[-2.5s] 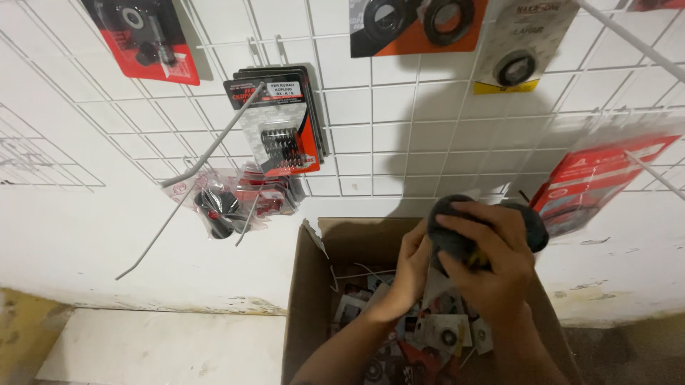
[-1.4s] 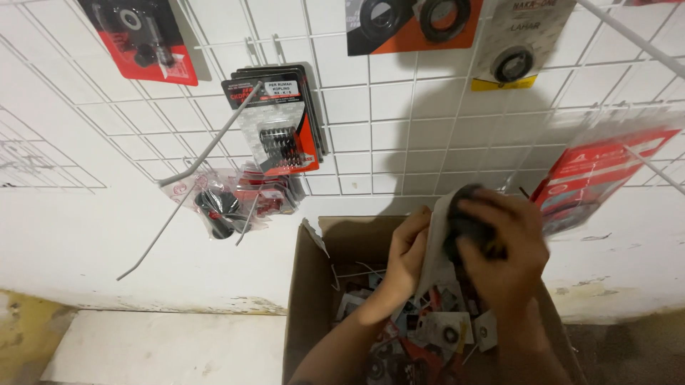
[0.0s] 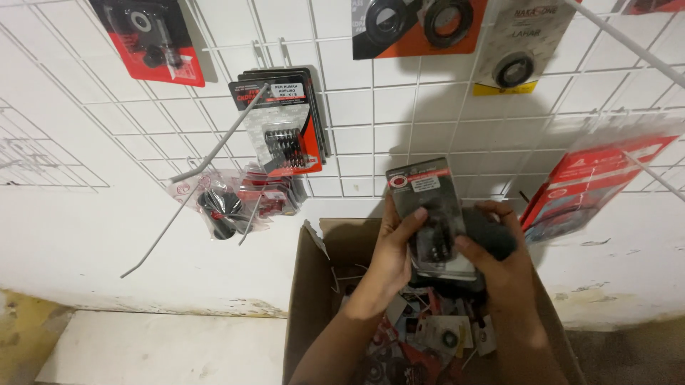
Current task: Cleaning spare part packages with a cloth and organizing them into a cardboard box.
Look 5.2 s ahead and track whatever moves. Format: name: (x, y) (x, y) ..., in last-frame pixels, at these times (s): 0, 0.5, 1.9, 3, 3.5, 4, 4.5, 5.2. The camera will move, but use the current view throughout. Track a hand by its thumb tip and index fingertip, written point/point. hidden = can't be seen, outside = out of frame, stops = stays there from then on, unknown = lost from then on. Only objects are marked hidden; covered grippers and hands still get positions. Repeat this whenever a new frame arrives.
dark grey cloth with yellow patch: (487, 241) (504, 232) (450, 233) (451, 229) (459, 227) (461, 228) (446, 266) (388, 300)
black carded pack of springs: (430, 219) (455, 226) (427, 206) (409, 215) (421, 216) (448, 216) (411, 209) (383, 203)
left hand: (422, 217)/(408, 175) (452, 227)/(451, 182) (413, 205)/(443, 195) (356, 185)/(408, 184) (390, 181)/(405, 175) (431, 208)/(465, 216) (402, 192)/(421, 197) (369, 172)/(384, 186)
right hand: (462, 248)/(481, 209) (508, 245)/(519, 211) (425, 258)/(426, 237) (443, 243)/(443, 226) (456, 245)/(455, 221) (451, 248)/(448, 229) (439, 258)/(446, 230) (453, 196)/(437, 175)

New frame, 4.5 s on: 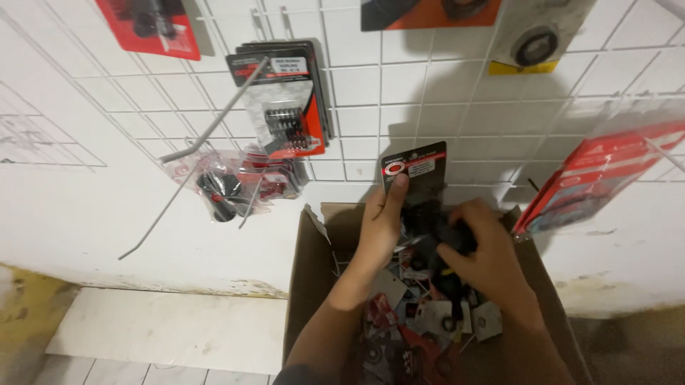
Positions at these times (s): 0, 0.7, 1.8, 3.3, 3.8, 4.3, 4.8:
dark grey cloth with yellow patch: (447, 251) (387, 284) (387, 284) (387, 284) (387, 284) (394, 287) (425, 279)
black carded pack of springs: (415, 192) (393, 179) (175, 197) (273, 100) (289, 172) stops
left hand: (405, 175)/(425, 180) (372, 152)/(387, 167) (128, 149)/(158, 140) (249, 76)/(242, 69) (245, 174)/(215, 152) (395, 264)/(397, 245) (364, 300)/(367, 291)
right hand: (441, 243)/(449, 215) (460, 179)/(444, 157) (249, 163)/(237, 90) (309, 85)/(314, 76) (350, 173)/(352, 162) (392, 297)/(396, 290) (422, 269)/(412, 257)

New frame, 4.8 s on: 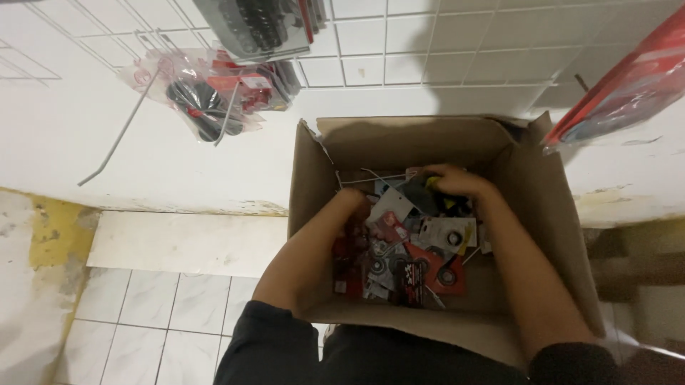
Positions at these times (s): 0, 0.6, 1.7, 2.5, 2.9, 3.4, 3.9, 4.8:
dark grey cloth with yellow patch: (430, 195) (444, 176) (452, 137) (460, 118) (467, 115) (472, 117) (490, 104) (477, 113)
small red plastic parts packet: hidden (391, 168) (434, 114) (420, 145) (431, 144) (422, 164) (436, 146) (424, 171)
left hand: (366, 217)/(369, 209) (413, 141)/(418, 129) (406, 112)/(425, 103) (414, 107)/(458, 105) (420, 109)/(453, 136) (414, 108)/(436, 142) (408, 113)/(453, 112) (417, 123)/(436, 113)
right hand: (428, 184)/(418, 172) (443, 167)/(437, 148) (433, 173)/(431, 147) (437, 148)/(442, 119) (458, 133)/(467, 102) (446, 160)/(430, 139) (480, 141)/(462, 115) (451, 150)/(434, 143)

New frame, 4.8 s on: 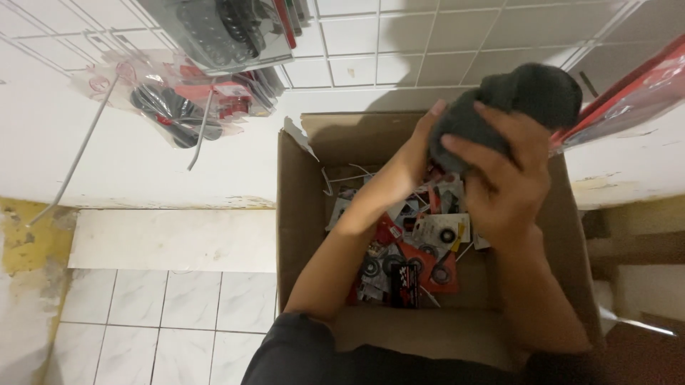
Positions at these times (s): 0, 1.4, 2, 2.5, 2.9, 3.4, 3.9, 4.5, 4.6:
dark grey cloth with yellow patch: (503, 109) (501, 102) (483, 106) (494, 94) (504, 96) (499, 107) (518, 99) (502, 104) (505, 104)
small red plastic parts packet: (435, 171) (435, 158) (433, 147) (432, 139) (443, 132) (438, 157) (443, 134) (442, 145) (447, 137)
left hand: (430, 119)/(447, 106) (437, 106)/(462, 132) (428, 101)/(458, 126) (424, 87)/(473, 116) (423, 95)/(452, 99) (443, 103)/(457, 134) (440, 105)/(457, 138) (439, 102)/(468, 140) (436, 102)/(468, 136)
right hand: (466, 149)/(450, 142) (478, 154)/(462, 128) (454, 159)/(426, 148) (482, 143)/(454, 126) (492, 134)/(483, 105) (480, 143)/(449, 132) (479, 151)/(464, 127) (488, 146)/(475, 116) (503, 138)/(497, 100)

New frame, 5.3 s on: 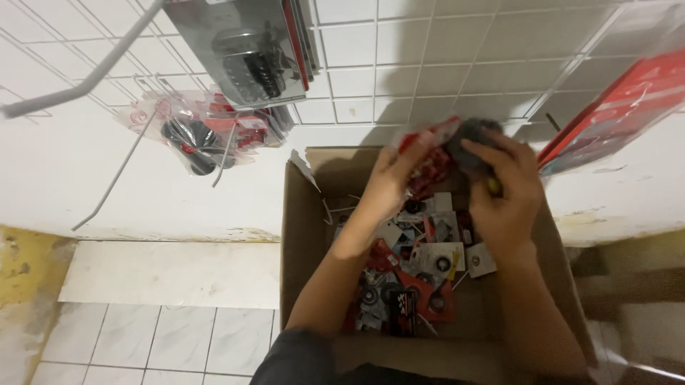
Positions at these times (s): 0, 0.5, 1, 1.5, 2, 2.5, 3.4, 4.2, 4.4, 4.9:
dark grey cloth with yellow patch: (475, 148) (449, 161) (435, 179) (413, 192) (433, 180) (433, 185) (423, 181) (437, 186) (478, 163) (450, 175)
small red plastic parts packet: (428, 158) (404, 137) (410, 142) (385, 134) (412, 136) (420, 139) (395, 134) (410, 141) (416, 145) (427, 145)
left hand: (426, 126)/(441, 139) (385, 118)/(407, 119) (389, 103)/(415, 100) (340, 130)/(380, 105) (393, 154)/(421, 106) (391, 111)/(426, 116) (358, 113)/(406, 112) (367, 104)/(421, 108) (380, 116)/(444, 114) (403, 126)/(429, 124)
right hand: (476, 165)/(464, 144) (456, 177)/(444, 151) (443, 197)/(428, 164) (413, 198)/(410, 176) (432, 188)/(422, 165) (434, 193)/(423, 171) (425, 198)/(396, 190) (440, 189)/(435, 172) (471, 158)/(484, 144) (440, 186)/(440, 171)

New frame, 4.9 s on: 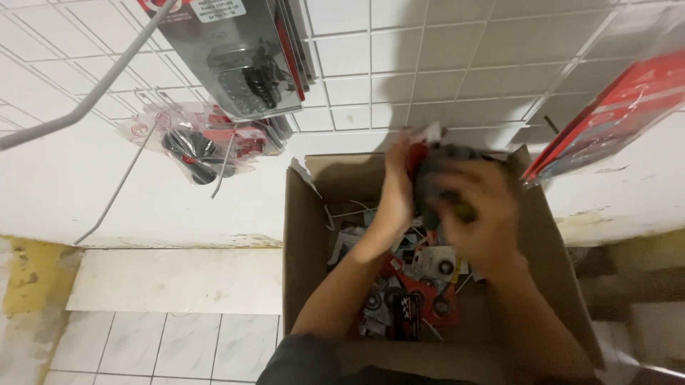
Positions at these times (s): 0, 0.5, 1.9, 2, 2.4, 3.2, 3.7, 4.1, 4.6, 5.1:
dark grey cloth with yellow patch: (444, 182) (435, 183) (460, 172) (476, 165) (476, 165) (461, 169) (472, 167) (457, 172) (420, 197) (419, 218)
small red plastic parts packet: (422, 152) (420, 149) (430, 167) (437, 174) (443, 180) (432, 174) (425, 170) (407, 158) (383, 140) (378, 146)
left hand: (397, 133)/(424, 131) (401, 123)/(402, 109) (419, 144)/(454, 153) (421, 147)/(441, 147) (432, 155)/(465, 155) (439, 155)/(459, 142) (423, 140)/(424, 174) (406, 131)/(412, 167) (355, 123)/(386, 99) (333, 153)/(347, 117)
right hand: (434, 193)/(434, 178) (433, 206)/(415, 193) (451, 171)/(469, 145) (462, 158)/(489, 136) (468, 157)/(479, 137) (447, 174)/(460, 157) (476, 159)/(476, 144) (451, 167)/(456, 150) (427, 189)/(415, 168) (414, 202)/(406, 184)

